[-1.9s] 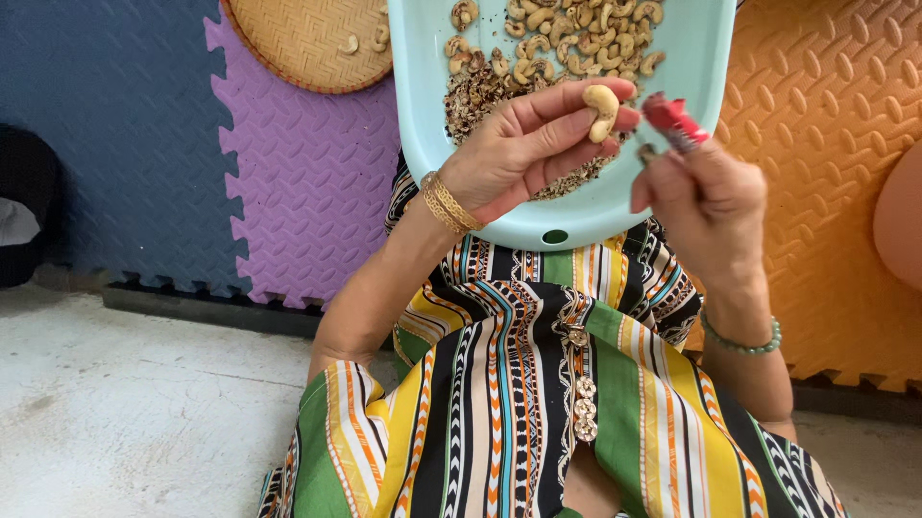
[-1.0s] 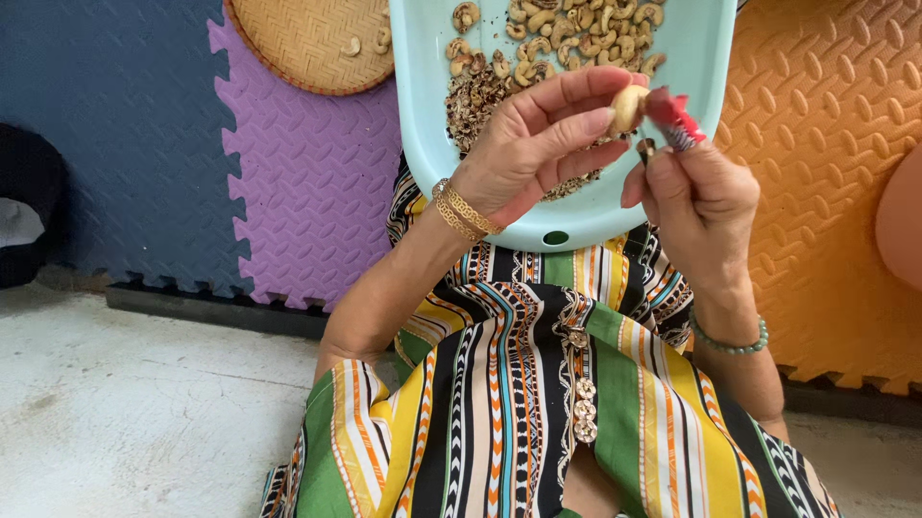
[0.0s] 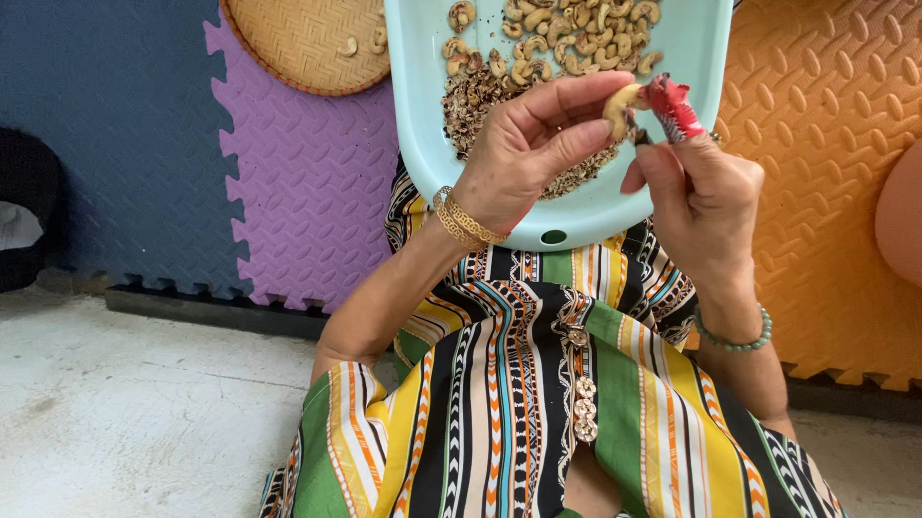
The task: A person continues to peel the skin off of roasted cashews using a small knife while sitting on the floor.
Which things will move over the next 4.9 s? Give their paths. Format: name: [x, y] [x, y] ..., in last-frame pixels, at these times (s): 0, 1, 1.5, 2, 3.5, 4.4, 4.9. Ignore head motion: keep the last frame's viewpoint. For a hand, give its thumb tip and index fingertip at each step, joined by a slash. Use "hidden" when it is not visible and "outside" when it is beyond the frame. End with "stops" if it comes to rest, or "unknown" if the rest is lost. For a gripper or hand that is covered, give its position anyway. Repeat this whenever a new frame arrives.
small dark-handled knife: [643, 138] [654, 125] [634, 125] [645, 110] [603, 116] [653, 109] [602, 119]
cashew nut: [619, 108] [621, 102] [613, 98] [610, 97] [583, 85] [590, 85] hidden
left hand: [608, 132]/[623, 81] [609, 133]/[614, 68] [607, 125]/[605, 77] [605, 128]/[599, 78] [563, 103]/[582, 53] [560, 102]/[576, 52] outside/[352, 3]
right hand: [650, 147]/[638, 153] [662, 130]/[652, 90] [641, 133]/[625, 123] [645, 115]/[637, 81] [611, 133]/[595, 164] [663, 107]/[646, 72] [605, 123]/[599, 117]

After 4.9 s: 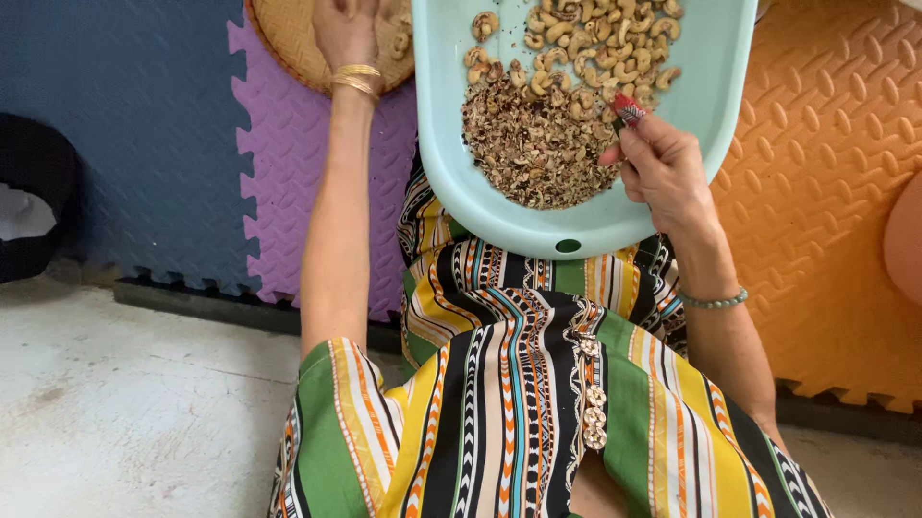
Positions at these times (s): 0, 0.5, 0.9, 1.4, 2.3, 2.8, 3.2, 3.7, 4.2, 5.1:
small dark-handled knife: [621, 128] [619, 122] [660, 133] [663, 147] [671, 145] [646, 166] [652, 169] [662, 167] [675, 152] [655, 173]
cashew nut: hidden hidden [592, 68] [536, 1] hidden hidden hidden hidden hidden hidden
cashew nut: hidden hidden hidden hidden [605, 46] [624, 124] [646, 132] [653, 126] [651, 128] [631, 122]
right hand: [624, 132]/[618, 126] [623, 132]/[609, 116] [663, 145]/[660, 130] [671, 153]/[652, 138] [678, 154]/[660, 150] [656, 177]/[636, 198] [660, 178]/[645, 209] [689, 163]/[667, 133] [684, 157]/[677, 127] [664, 180]/[649, 137]

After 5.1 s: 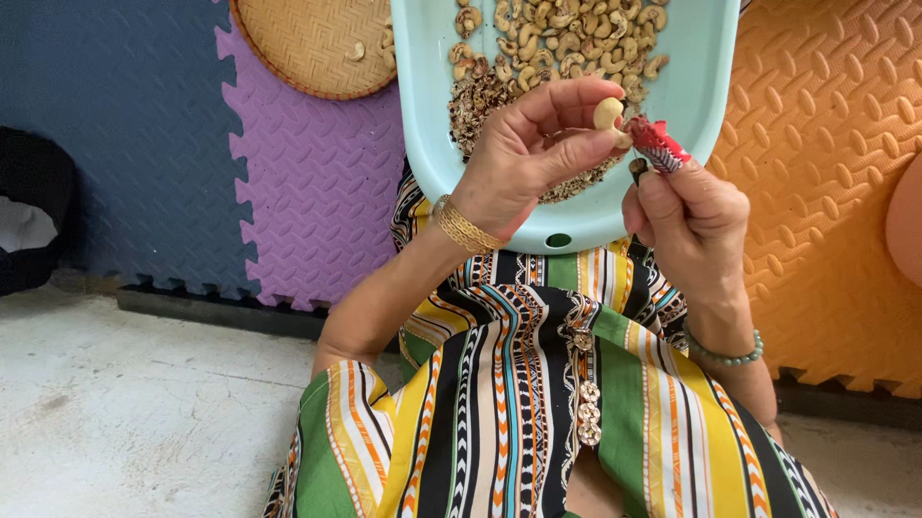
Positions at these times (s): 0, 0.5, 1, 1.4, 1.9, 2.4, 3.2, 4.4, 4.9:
small dark-handled knife: [638, 168] [653, 144] [654, 134] [689, 132] [659, 133] [644, 151] [657, 155] [670, 159] [702, 163]
cashew nut: [609, 118] [494, 4] hidden hidden hidden hidden hidden hidden hidden
cashew nut: hidden hidden hidden hidden [573, 52] [616, 129] [633, 139] [648, 138] [644, 131]
left hand: [610, 145]/[615, 93] [460, 32]/[465, 21] [375, 20]/[390, 36] outside [561, 61]/[575, 29] [606, 137]/[626, 105] [622, 146]/[637, 117] [630, 142]/[655, 112] [625, 120]/[646, 99]
right hand: [648, 174]/[631, 131] [659, 144]/[649, 154] [663, 132]/[641, 125] [697, 130]/[675, 109] [665, 140]/[676, 183] [649, 162]/[632, 164] [662, 161]/[658, 132] [677, 165]/[676, 143] [708, 161]/[693, 119]

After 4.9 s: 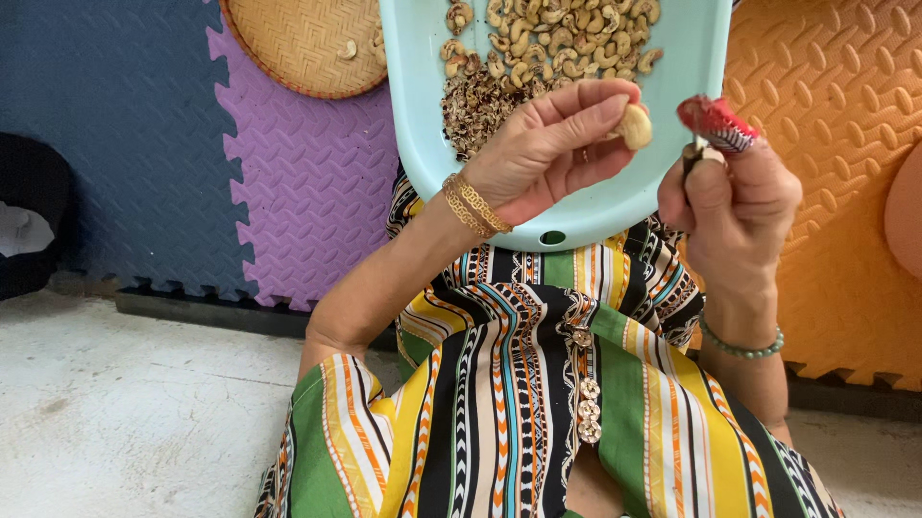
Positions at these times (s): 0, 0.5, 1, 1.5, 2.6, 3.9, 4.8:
small dark-handled knife: [693, 158] [659, 161] [649, 163] [645, 168] [639, 163] hidden [665, 154]
cashew nut: [634, 127] [626, 109] [616, 104] [619, 116] [627, 115] [622, 133] [612, 137]
left hand: [614, 116]/[635, 93] [624, 141]/[646, 70] [621, 131]/[639, 65] [615, 128]/[645, 83] [609, 120]/[628, 85] [600, 146]/[619, 112] [592, 143]/[621, 105]
right hand: [699, 156]/[683, 113] [669, 163]/[656, 123] [657, 165]/[650, 183] [657, 170]/[642, 123] [644, 169]/[629, 148] [673, 154]/[642, 131] [669, 154]/[649, 151]

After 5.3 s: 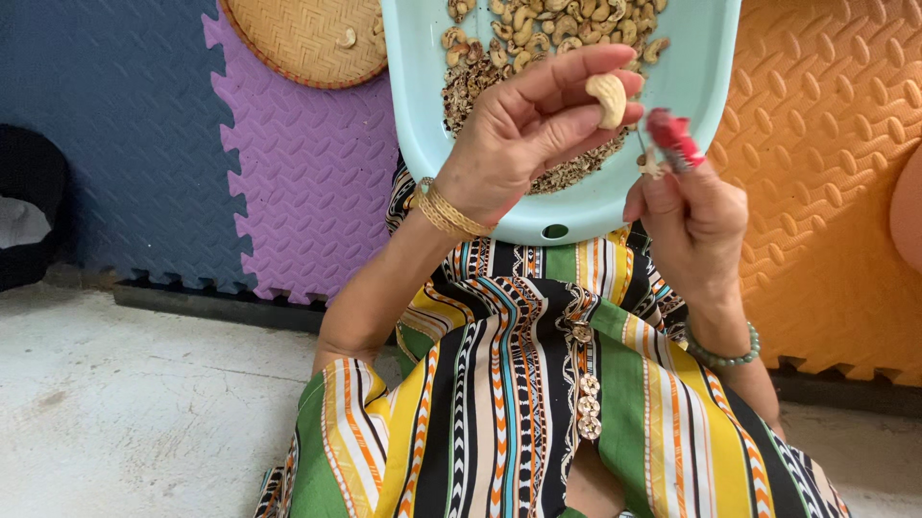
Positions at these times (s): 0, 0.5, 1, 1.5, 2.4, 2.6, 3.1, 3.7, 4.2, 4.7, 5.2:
small dark-handled knife: [645, 161] [635, 153] [638, 150] [644, 148] [640, 141] [648, 136] [650, 135] [694, 155] [722, 141] [708, 142] [701, 164]
cashew nut: [608, 99] [616, 97] [618, 100] [624, 97] [626, 91] [631, 96] [634, 97] [634, 109] [621, 116] hidden hidden
left hand: [599, 119]/[621, 57] [612, 120]/[628, 58] [615, 127]/[633, 67] [622, 128]/[641, 65] [621, 119]/[641, 59] [624, 124]/[642, 59] [625, 124]/[646, 64] [625, 127]/[647, 66] [616, 130]/[635, 80] [639, 126]/[626, 104] [647, 132]/[629, 118]
right hand: [653, 170]/[651, 124] [644, 162]/[625, 139] [650, 157]/[647, 113] [654, 160]/[636, 190] [649, 147]/[644, 115] [654, 150]/[654, 104] [658, 142]/[648, 105] [709, 148]/[665, 109] [681, 174]/[658, 155] [664, 156]/[637, 114] [648, 175]/[631, 151]

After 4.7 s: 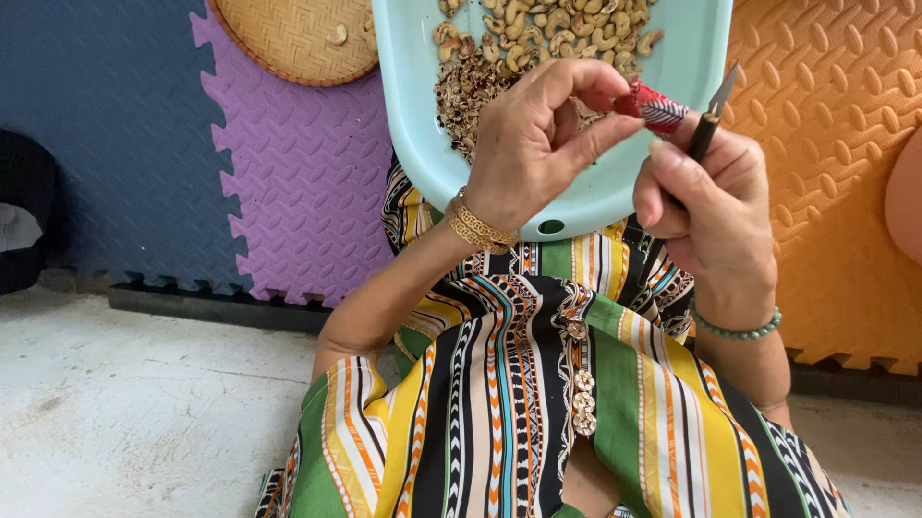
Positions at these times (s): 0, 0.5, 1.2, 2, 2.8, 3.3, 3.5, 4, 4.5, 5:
small dark-handled knife: [703, 135] [696, 158] [712, 166] [704, 180] [697, 227] [691, 215] [724, 189] [671, 212] [673, 195] [808, 185]
cashew nut: hidden hidden [553, 104] hidden hidden hidden [540, 178] hidden hidden hidden
left hand: [633, 120]/[619, 98] [641, 126]/[623, 112] [617, 102]/[603, 109] [633, 173]/[648, 163] [632, 197]/[631, 198] [613, 156]/[631, 158] [607, 153]/[603, 144] [629, 144]/[631, 115] [631, 117]/[630, 91] [646, 175]/[642, 157]
right hand: [659, 150]/[631, 108] [643, 170]/[626, 146] [658, 160]/[649, 139] [632, 204]/[633, 192] [653, 254]/[637, 228] [632, 212]/[609, 167] [673, 155]/[645, 137] [636, 188]/[656, 116] [637, 181]/[653, 92] [824, 122]/[763, 107]

